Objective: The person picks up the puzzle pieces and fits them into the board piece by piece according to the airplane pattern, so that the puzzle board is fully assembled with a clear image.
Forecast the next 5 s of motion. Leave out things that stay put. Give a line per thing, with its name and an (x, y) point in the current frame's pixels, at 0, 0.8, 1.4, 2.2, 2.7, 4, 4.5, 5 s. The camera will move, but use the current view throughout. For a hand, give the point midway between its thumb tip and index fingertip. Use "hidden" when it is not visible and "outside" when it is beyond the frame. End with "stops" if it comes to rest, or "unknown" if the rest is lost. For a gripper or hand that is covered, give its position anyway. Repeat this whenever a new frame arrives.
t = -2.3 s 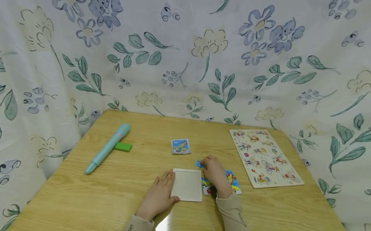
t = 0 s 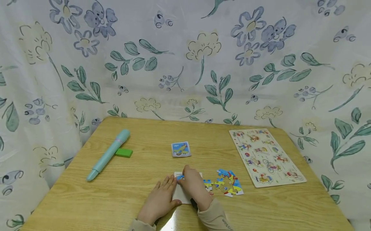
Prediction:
blue sky edge puzzle piece: (222, 173) (222, 173) (222, 172) (210, 170) (190, 176) stops
puzzle piece with red airplane tail: (231, 175) (231, 175) (231, 175) (231, 175) (231, 175) hidden (226, 175) (223, 173)
right hand: (177, 179) (176, 176) (222, 173) (209, 169) (189, 174) (197, 170) (226, 170) (220, 174)

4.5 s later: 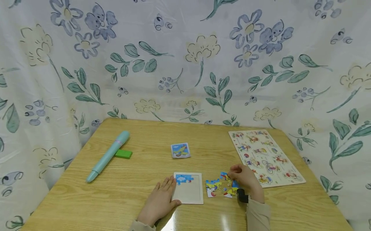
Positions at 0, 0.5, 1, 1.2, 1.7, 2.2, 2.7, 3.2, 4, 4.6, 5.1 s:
puzzle piece with red airplane tail: (225, 176) (222, 174) (221, 170) (218, 168) (200, 175) (196, 178) stops
blue and yellow airplane nose puzzle piece: (210, 184) (210, 184) (210, 184) (210, 184) (210, 184) hidden hidden hidden (210, 180) (211, 172) (211, 170)
white and red corner puzzle piece: (212, 192) (212, 192) (212, 192) (212, 192) (212, 192) hidden hidden hidden (211, 189) (210, 180) (210, 182)
right hand: (225, 171) (219, 175) (216, 170) (212, 166) (196, 173) (191, 176) (191, 176) (197, 170) (206, 180) (208, 173) (207, 170)

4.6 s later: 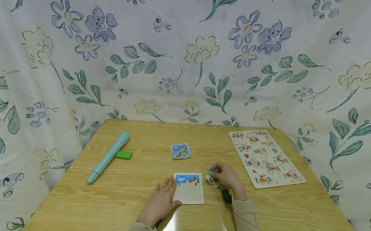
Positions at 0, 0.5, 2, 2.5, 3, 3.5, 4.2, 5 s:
blue and yellow airplane nose puzzle piece: (211, 173) (211, 170) (180, 186) (180, 187) stops
yellow airplane body puzzle piece: (217, 184) (217, 184) (217, 184) (217, 184) (219, 183) (221, 182) (204, 182) (188, 190)
right hand: (208, 173) (207, 171) (178, 187) (179, 186) (205, 175) (216, 185) (202, 179) (186, 185)

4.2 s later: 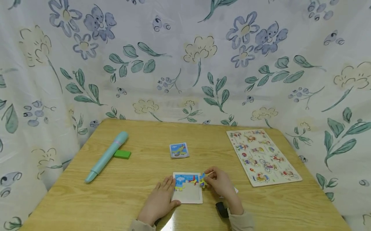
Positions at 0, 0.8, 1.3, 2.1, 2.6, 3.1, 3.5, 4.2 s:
yellow airplane body puzzle piece: (202, 180) (186, 189) stops
right hand: (200, 177) (185, 183) (184, 184) (233, 172) (226, 180) (223, 182) (222, 184) (220, 181)

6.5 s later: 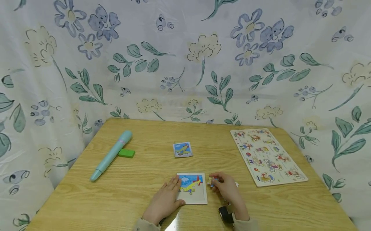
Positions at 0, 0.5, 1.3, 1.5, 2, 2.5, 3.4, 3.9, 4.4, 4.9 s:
blue puzzle piece with red tip: (212, 184) (200, 187) stops
white and red corner puzzle piece: hidden hidden hidden hidden (214, 179) (212, 179) (188, 195) (182, 195) stops
right hand: (207, 179) (195, 183) (197, 183) (204, 179) (211, 180) (211, 180) (186, 191) (181, 194) (181, 193) (205, 181)

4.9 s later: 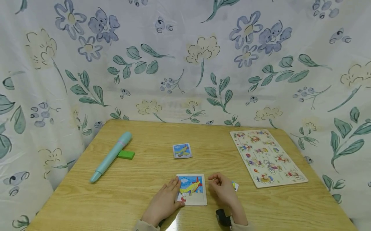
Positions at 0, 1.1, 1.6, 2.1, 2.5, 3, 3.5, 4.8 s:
corner puzzle piece with yellow wing: (235, 186) (232, 182) (216, 183) (202, 189) (200, 194) (199, 197) stops
right hand: (205, 182) (226, 182) (211, 178) (200, 186) (197, 193) (197, 195) (206, 186) (224, 197)

